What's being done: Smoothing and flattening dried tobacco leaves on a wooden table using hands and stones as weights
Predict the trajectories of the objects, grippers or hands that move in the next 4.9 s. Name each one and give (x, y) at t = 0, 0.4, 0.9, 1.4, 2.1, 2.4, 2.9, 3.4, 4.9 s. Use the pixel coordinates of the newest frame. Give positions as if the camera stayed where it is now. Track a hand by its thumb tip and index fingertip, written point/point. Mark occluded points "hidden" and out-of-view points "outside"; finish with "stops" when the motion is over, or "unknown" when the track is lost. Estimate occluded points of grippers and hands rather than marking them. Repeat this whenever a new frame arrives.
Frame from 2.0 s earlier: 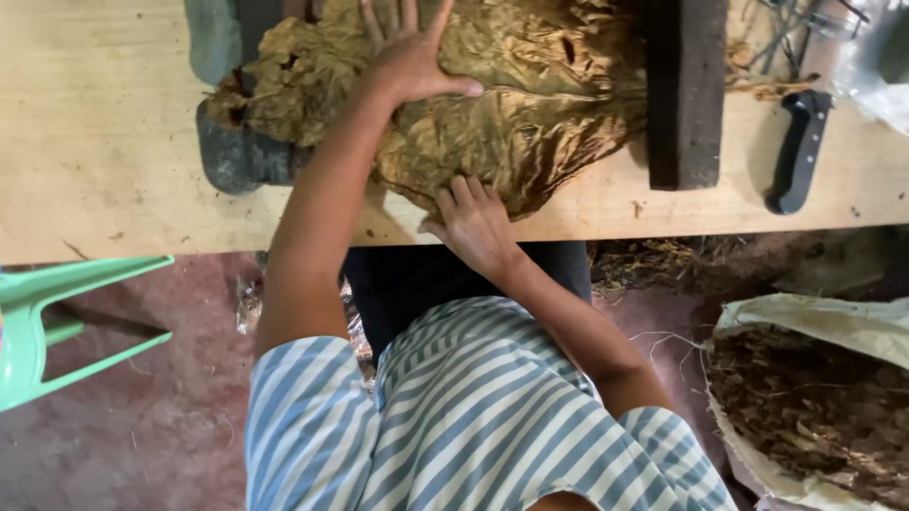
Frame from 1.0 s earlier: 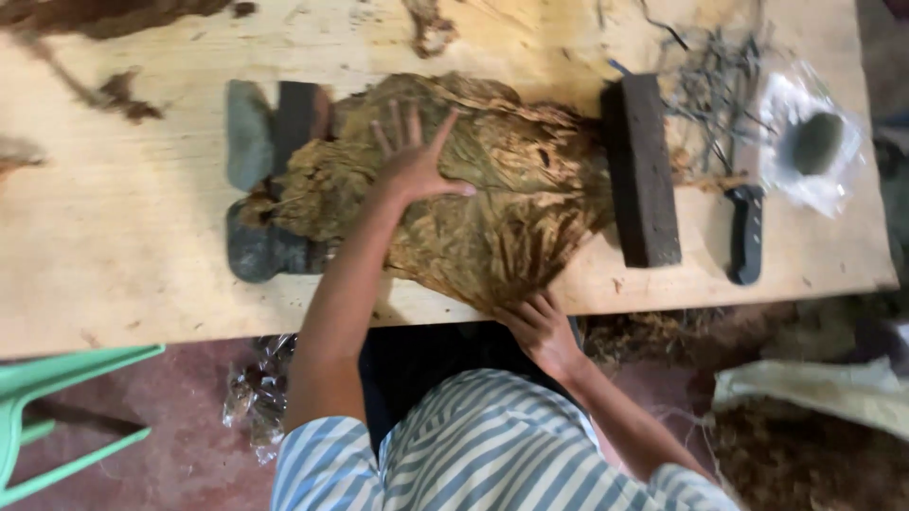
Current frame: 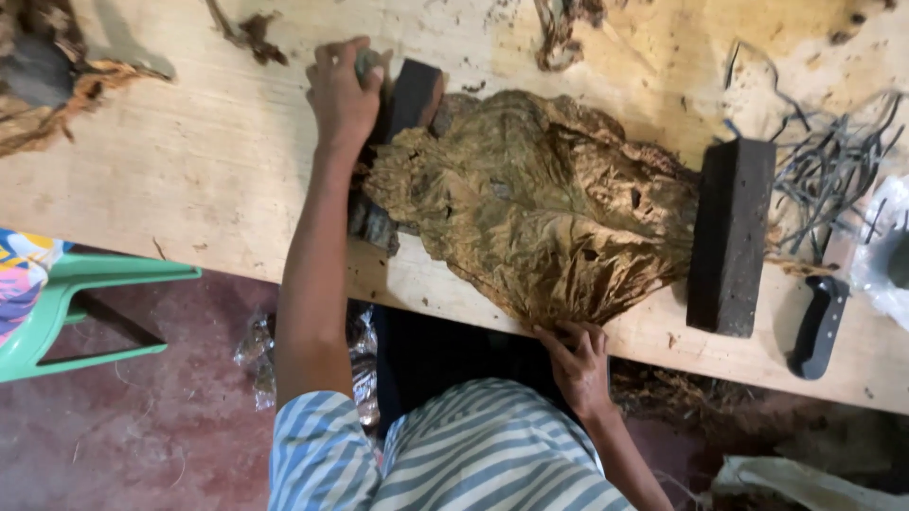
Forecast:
dark rounded stone: (329, 206) (329, 206) (331, 201) (288, 189) (556, 303) (556, 299) (540, 290) stops
pale gray-green oblong stone: (369, 68) (369, 68) (369, 68) (369, 68) (369, 68) (369, 68) (369, 68) (363, 81) (503, 57)
olive-brown tobacco leaf: (540, 210) (529, 206) (526, 209) (528, 202) (541, 206) (546, 207) (531, 201) (531, 201) (524, 196)
left hand: (377, 68)/(366, 46) (351, 115)/(320, 73) (350, 244)/(322, 176) (261, 203)/(266, 193) (548, 347)/(565, 311) (543, 328)/(567, 310) (365, 129)/(368, 112) (375, 117)/(347, 56) (507, 124)/(476, 23)
right hand: (550, 342)/(539, 327) (545, 339)/(539, 327) (545, 338)/(535, 332) (545, 336)/(532, 329) (547, 343)/(540, 342) (549, 350)/(537, 337) (547, 353)/(551, 344) (616, 162)/(609, 164) (576, 77)/(594, 66)

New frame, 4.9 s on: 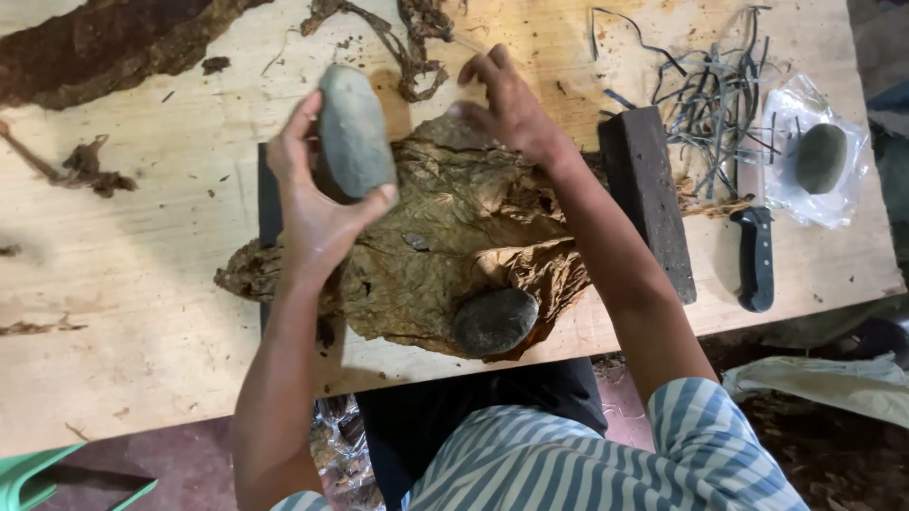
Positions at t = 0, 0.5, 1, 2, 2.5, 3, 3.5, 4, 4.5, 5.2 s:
pale gray-green oblong stone: (355, 133) (432, 145) (493, 140) (470, 130) stops
dark wooden block: (273, 227) (273, 227) (273, 227) (273, 227) (284, 230) (237, 149) (336, 275) (321, 269) (322, 280) (316, 281)
olive-brown tobacco leaf: (440, 244) (446, 240) (445, 245) (424, 248) (410, 276) (402, 264) (430, 246) (433, 259) (450, 254) (455, 248)
left hand: (390, 192)/(312, 107) (446, 205)/(419, 119) (473, 196)/(505, 130) (248, 253)/(248, 227) (259, 274)/(233, 254) (244, 293)/(240, 274) (215, 262)/(196, 252) (217, 248)/(204, 240) (288, 226)/(286, 211) (285, 211)/(290, 201)
right hand: (448, 104)/(463, 85) (456, 90)/(466, 101) (465, 76)/(468, 86) (335, 188)/(330, 184) (313, 199)/(267, 203) (347, 80)/(272, 45) (372, 219)/(326, 214) (374, 216)/(298, 223) (343, 226)/(297, 215) (345, 222)/(295, 227)

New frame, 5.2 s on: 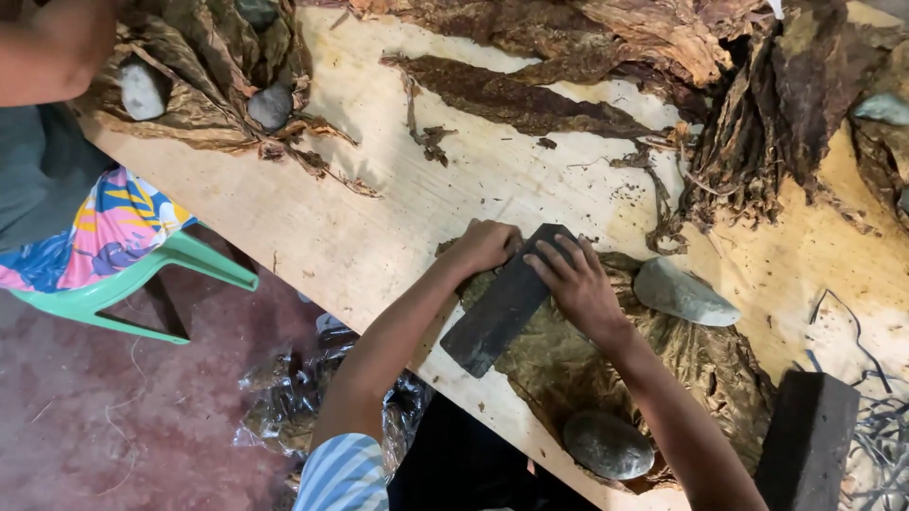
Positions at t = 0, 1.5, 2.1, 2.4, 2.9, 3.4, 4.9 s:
reddish-brown tobacco leaf: (518, 99) (518, 99) (518, 99) (518, 99) (518, 99) (505, 116) (636, 314)
left hand: (516, 245)/(520, 242) (480, 221)/(490, 207) (598, 333)/(600, 288) (613, 286)/(621, 264) (541, 158)/(532, 111) (523, 137)/(515, 124) (624, 343)/(637, 339)
right hand: (554, 281)/(531, 257) (680, 434)/(680, 425) (605, 478)/(636, 460) (607, 475)/(642, 461) (617, 470)/(647, 453) (608, 469)/(635, 452) (645, 361)/(652, 350)

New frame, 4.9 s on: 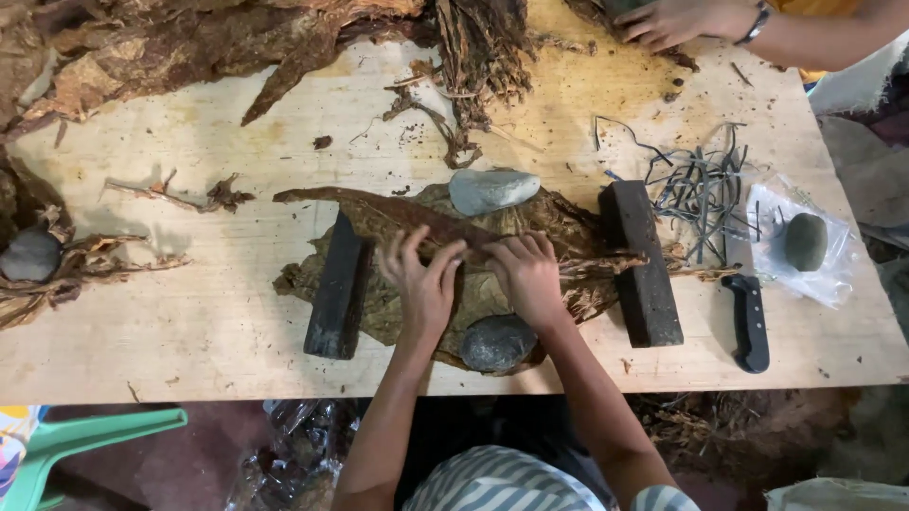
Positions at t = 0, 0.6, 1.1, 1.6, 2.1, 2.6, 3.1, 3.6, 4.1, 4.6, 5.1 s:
reddish-brown tobacco leaf: (440, 230) (461, 227) (487, 229) (461, 253) (491, 264) (496, 279) (488, 257) (457, 260) stops
left hand: (456, 258)/(461, 248) (454, 253)/(436, 248) (452, 254)/(444, 240) (453, 293)/(455, 282) (433, 302)/(447, 325) (393, 320)/(423, 307) (437, 349)/(436, 373) (471, 364)/(472, 382) (433, 372)/(431, 387) (484, 242)/(469, 211) (496, 250)/(473, 209)
right hand: (486, 260)/(485, 247) (558, 265)/(556, 251) (564, 299)/(557, 302) (498, 319)/(500, 309) (554, 261)/(550, 265) (589, 235)/(587, 243) (557, 157)/(571, 164) (442, 179)/(452, 186) (479, 185)/(488, 179) (486, 204)/(493, 198) (495, 164)/(491, 162)

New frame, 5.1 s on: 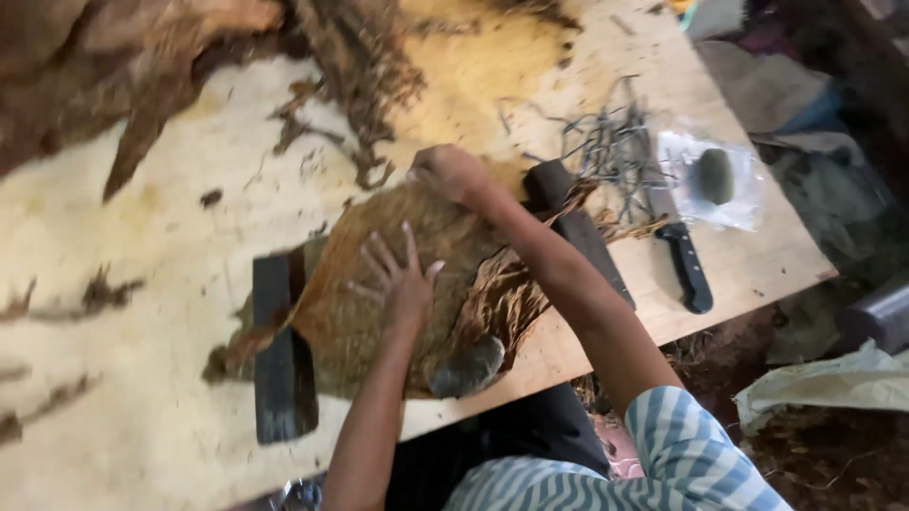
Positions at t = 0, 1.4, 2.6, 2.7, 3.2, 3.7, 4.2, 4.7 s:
pale gray-green oblong stone: (418, 205) (418, 205) (399, 197) (401, 197) (397, 177) (387, 256) (379, 233) (372, 230)
left hand: (439, 262)/(404, 226) (432, 253)/(392, 223) (435, 258)/(399, 227) (438, 257)/(401, 226) (438, 255)/(400, 221) (434, 262)/(386, 231) (426, 264)/(404, 245) (432, 266)/(408, 243)
right hand: (413, 172)/(408, 170) (411, 207)/(398, 191) (432, 199)/(396, 184) (437, 198)/(396, 184) (422, 190)/(406, 144) (434, 276)/(392, 231) (415, 252)/(389, 213) (405, 249)/(384, 212)

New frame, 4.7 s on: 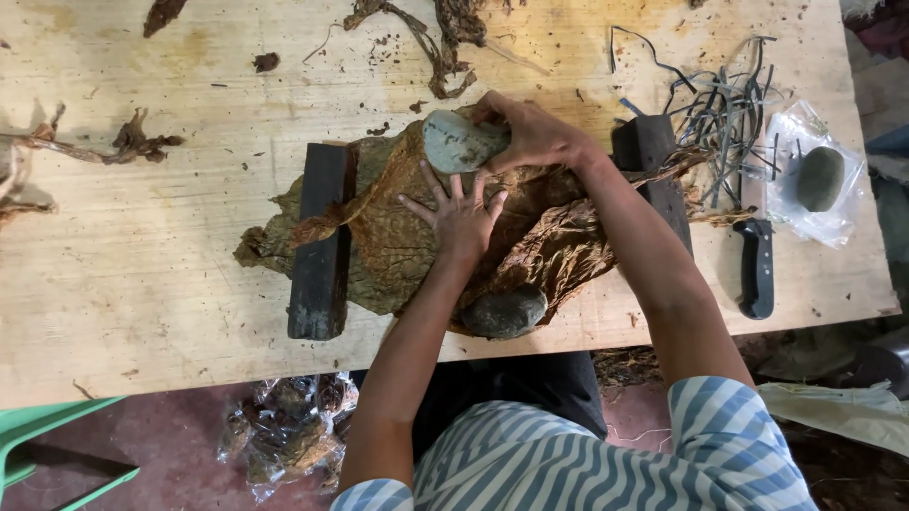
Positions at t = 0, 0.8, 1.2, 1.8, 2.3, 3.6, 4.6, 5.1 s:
dark rounded stone: (504, 311) (504, 311) (504, 311) (491, 308) (545, 321) (590, 276) (570, 254) (570, 254)
pale gray-green oblong stone: (463, 141) (456, 103) (477, 131) (477, 131) (477, 131) hidden hidden hidden
reddish-brown tobacco leaf: (459, 220) (462, 219) (449, 212) (479, 211) (475, 208) (480, 217) (495, 225) (478, 231)
left hand: (509, 198)/(483, 167) (507, 192)/(477, 167) (492, 197)/(476, 166) (458, 311)/(472, 286) (480, 285)/(489, 260) (485, 300)/(500, 297) (510, 325)/(521, 311) (503, 327)/(513, 320)
right hand: (489, 171)/(477, 124) (469, 149)/(468, 87) (503, 179)/(503, 168) (511, 348)/(498, 282) (551, 369)/(557, 297) (565, 303)/(609, 266) (596, 296)/(622, 268) (628, 310)/(621, 287)

